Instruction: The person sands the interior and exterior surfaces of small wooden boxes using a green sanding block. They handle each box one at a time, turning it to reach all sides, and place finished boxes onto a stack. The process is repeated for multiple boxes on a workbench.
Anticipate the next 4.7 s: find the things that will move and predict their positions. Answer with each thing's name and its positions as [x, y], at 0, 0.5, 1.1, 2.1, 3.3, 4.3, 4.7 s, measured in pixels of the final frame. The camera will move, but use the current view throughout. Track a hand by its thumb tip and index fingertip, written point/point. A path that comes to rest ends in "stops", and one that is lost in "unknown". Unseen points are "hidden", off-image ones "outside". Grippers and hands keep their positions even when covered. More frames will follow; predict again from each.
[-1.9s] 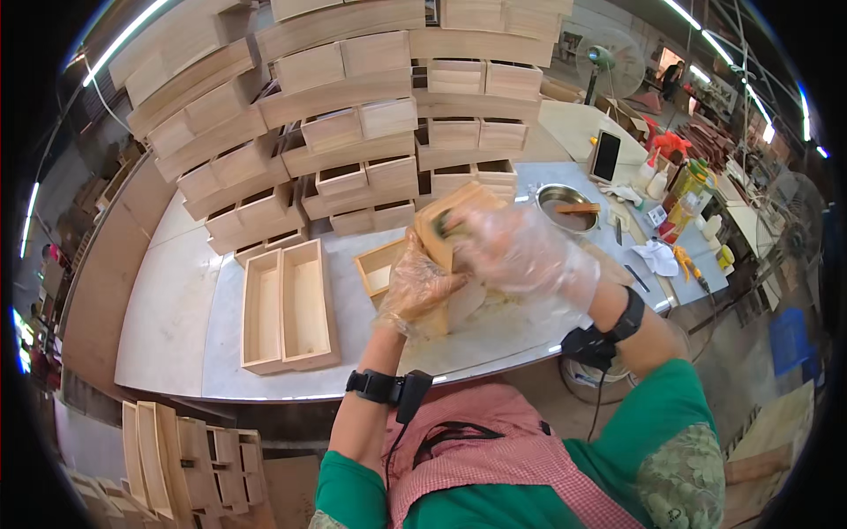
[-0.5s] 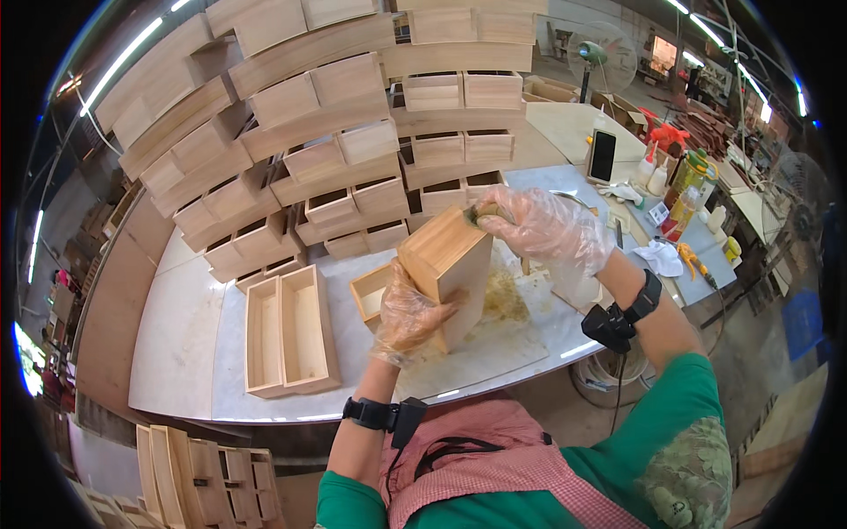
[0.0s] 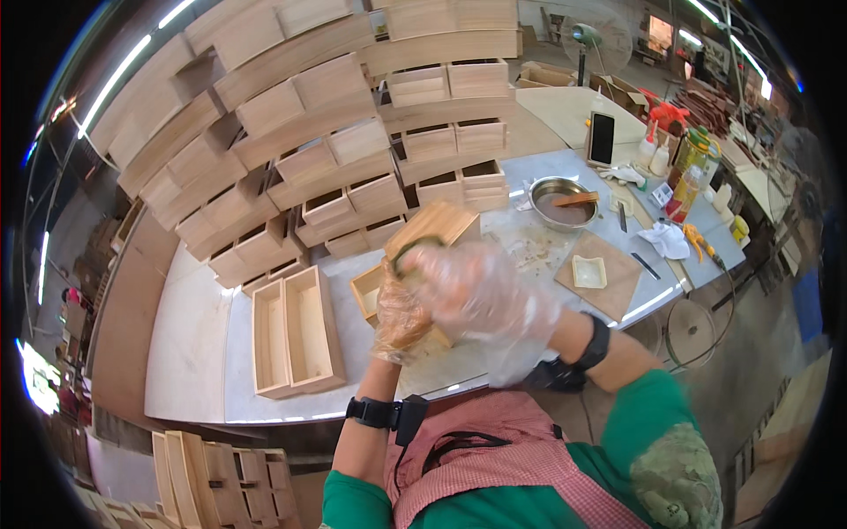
long open wooden box: [434, 245] [477, 257] [472, 281] [444, 329] [450, 328] [440, 336] [441, 338]
green sanding block: [416, 254] [527, 247] [554, 249] [563, 200] [387, 348] [402, 310] [469, 318]
left hand: [452, 298]/[414, 256] [425, 270]/[397, 240] [347, 281]/[361, 269] [368, 380]/[361, 367] [387, 353]/[394, 354] [393, 357]/[391, 360] [388, 358]/[387, 357]
right hand: [423, 287]/[415, 263] [527, 254]/[530, 239] [555, 261]/[556, 248] [571, 205]/[576, 198] [407, 358]/[401, 351] [408, 335]/[404, 321] [480, 338]/[476, 327]

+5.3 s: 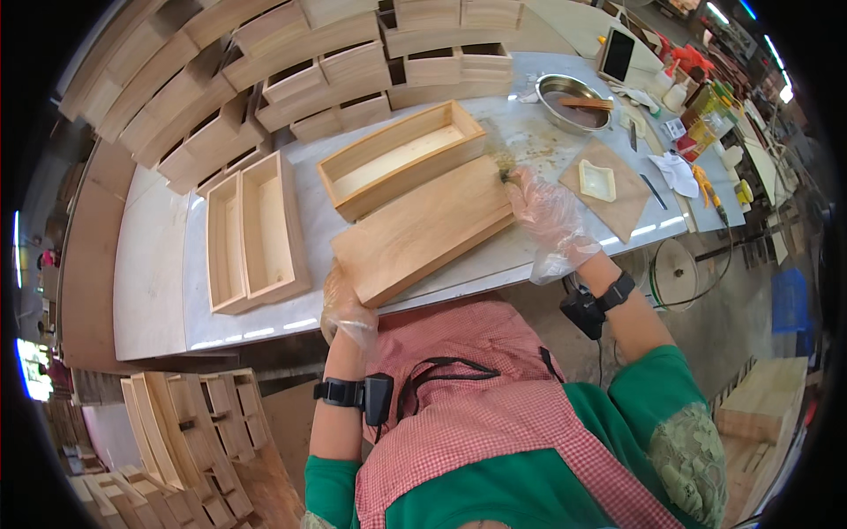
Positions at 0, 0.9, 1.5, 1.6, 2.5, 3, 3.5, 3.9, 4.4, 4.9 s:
long open wooden box: [423, 231] [368, 286] [118, 404] [123, 403] stops
long open wooden box: [401, 157] [401, 157] [401, 157] [401, 157] [440, 178] [439, 207] [450, 213] [449, 211] [460, 206] [468, 199]
green sanding block: [507, 173] [540, 186] [556, 193] [561, 195] [572, 190] [480, 128] [466, 180] [457, 172] [443, 185] [391, 209]
left hand: [355, 261]/[351, 254] [319, 246]/[341, 242] [141, 381]/[135, 373] [142, 382]/[136, 375] [401, 228]/[381, 231] [432, 275]/[396, 229] [423, 286]/[384, 240] [424, 282]/[387, 237] [431, 278]/[395, 233] [437, 273]/[394, 230]
right hand: [520, 199]/[518, 192] [557, 211]/[553, 198] [563, 209]/[557, 194] [568, 212]/[561, 196] [575, 200]/[578, 189] [483, 153]/[484, 144] [486, 179]/[479, 170] [483, 165]/[482, 155] [447, 210]/[441, 204] [405, 231]/[395, 220]

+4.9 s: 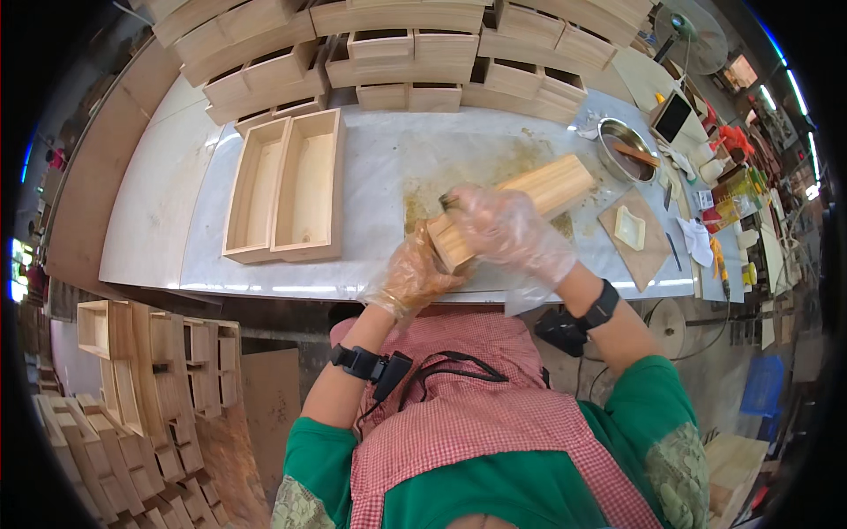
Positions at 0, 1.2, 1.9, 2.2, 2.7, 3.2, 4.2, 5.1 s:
long open wooden box: [512, 212] [504, 206] [469, 180] [523, 149] [517, 147] [514, 154] [526, 140] [500, 203]
green sanding block: [450, 201] [439, 203] [521, 133] [596, 98] [546, 105] [499, 92] [561, 101] [581, 138]
left hand: [468, 274]/[435, 221] [461, 273]/[439, 232] [484, 241]/[433, 137] [539, 182]/[504, 109] [535, 171]/[506, 104] [539, 178]/[515, 110] [545, 180]/[515, 103] [508, 230]/[484, 180]
right hand: [458, 226]/[450, 212] [439, 233]/[437, 215] [538, 174]/[535, 141] [605, 117]/[598, 100] [559, 128]/[546, 105] [507, 107]/[507, 95] [574, 131]/[573, 112] [587, 154]/[588, 141]

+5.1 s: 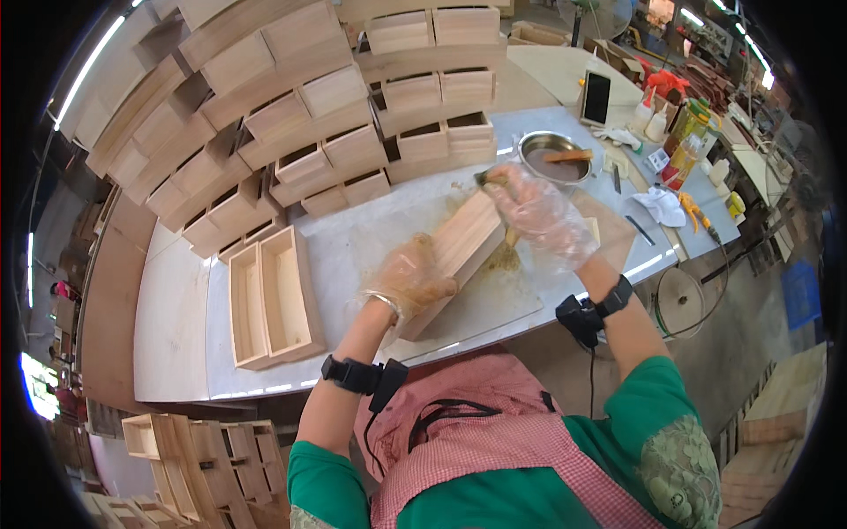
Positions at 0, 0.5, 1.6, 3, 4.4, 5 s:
green sanding block: [487, 179] [395, 291] [497, 185] [386, 306] [484, 180] [512, 195]
left hand: [452, 286]/[424, 249] [421, 339]/[389, 303] [422, 335]/[391, 304] [425, 328]/[397, 312] [425, 335]/[394, 300] [418, 335]/[385, 301]
right hand: [497, 192]/[496, 178] [398, 320]/[393, 310] [497, 194]/[497, 184] [394, 320]/[390, 307] [489, 190]/[490, 181] [511, 199]/[515, 190]

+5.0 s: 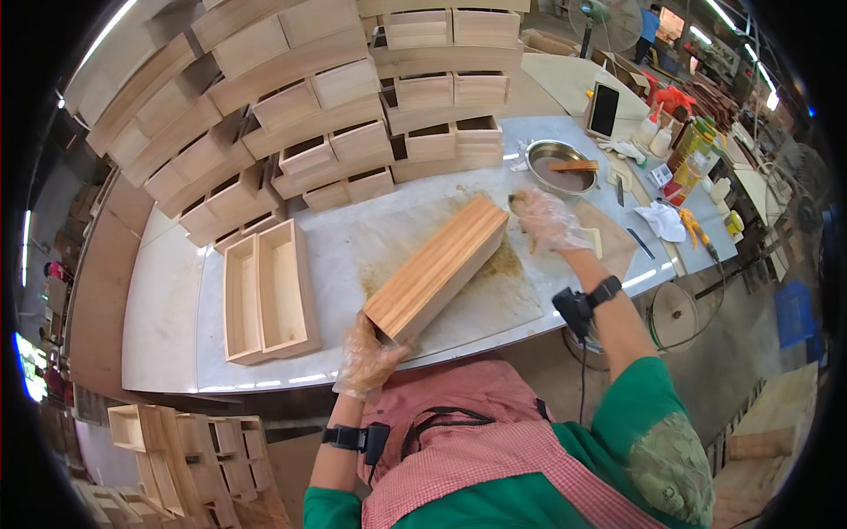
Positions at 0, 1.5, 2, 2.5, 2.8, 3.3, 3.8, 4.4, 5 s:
long open wooden box: [437, 268] [406, 222] [408, 221] [413, 218] [406, 219] [412, 220] [408, 221] [404, 228] [427, 286]
green sanding block: [516, 202] [373, 210] [407, 165] [379, 211] [405, 189] [432, 166] [456, 164] [463, 235] [435, 251]
left hand: [416, 338]/[383, 302] [422, 254]/[380, 197] [422, 251]/[377, 205] [428, 245]/[385, 201] [422, 255]/[377, 208] [428, 253]/[383, 206] [418, 252]/[380, 207] [374, 160]/[369, 148] [358, 301]/[358, 291]
right hand: [515, 206]/[520, 197] [380, 218]/[385, 199] [410, 181]/[408, 164] [401, 227]/[391, 204] [417, 214]/[415, 190] [441, 179]/[451, 166] [464, 180]/[469, 170] [471, 242]/[470, 227] [450, 271]/[443, 259]

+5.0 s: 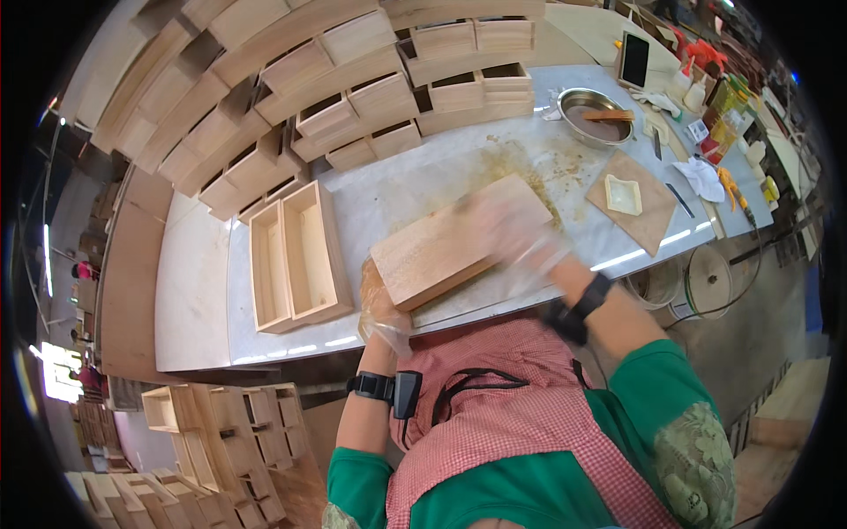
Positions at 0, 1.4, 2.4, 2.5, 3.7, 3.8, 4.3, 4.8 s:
long open wooden box: [459, 242] [469, 237] [468, 234] [464, 242] [448, 247] [457, 233] [134, 373] [179, 455]
green sanding block: [466, 205] [399, 284] [395, 286] [518, 216] [547, 251] [559, 244] [558, 229] [562, 230]
left hand: [388, 262]/[387, 251] [416, 257]/[399, 247] [404, 263]/[395, 253] [401, 262]/[390, 251] [388, 271]/[382, 256] [398, 258]/[395, 239] [193, 390]/[172, 383] [200, 442]/[186, 445]
right hand: [482, 225]/[475, 214] [404, 299]/[396, 286] [414, 304]/[412, 295] [508, 240]/[514, 231] [555, 261]/[551, 246] [566, 256]/[561, 241] [563, 239]/[560, 229] [568, 244]/[565, 231]

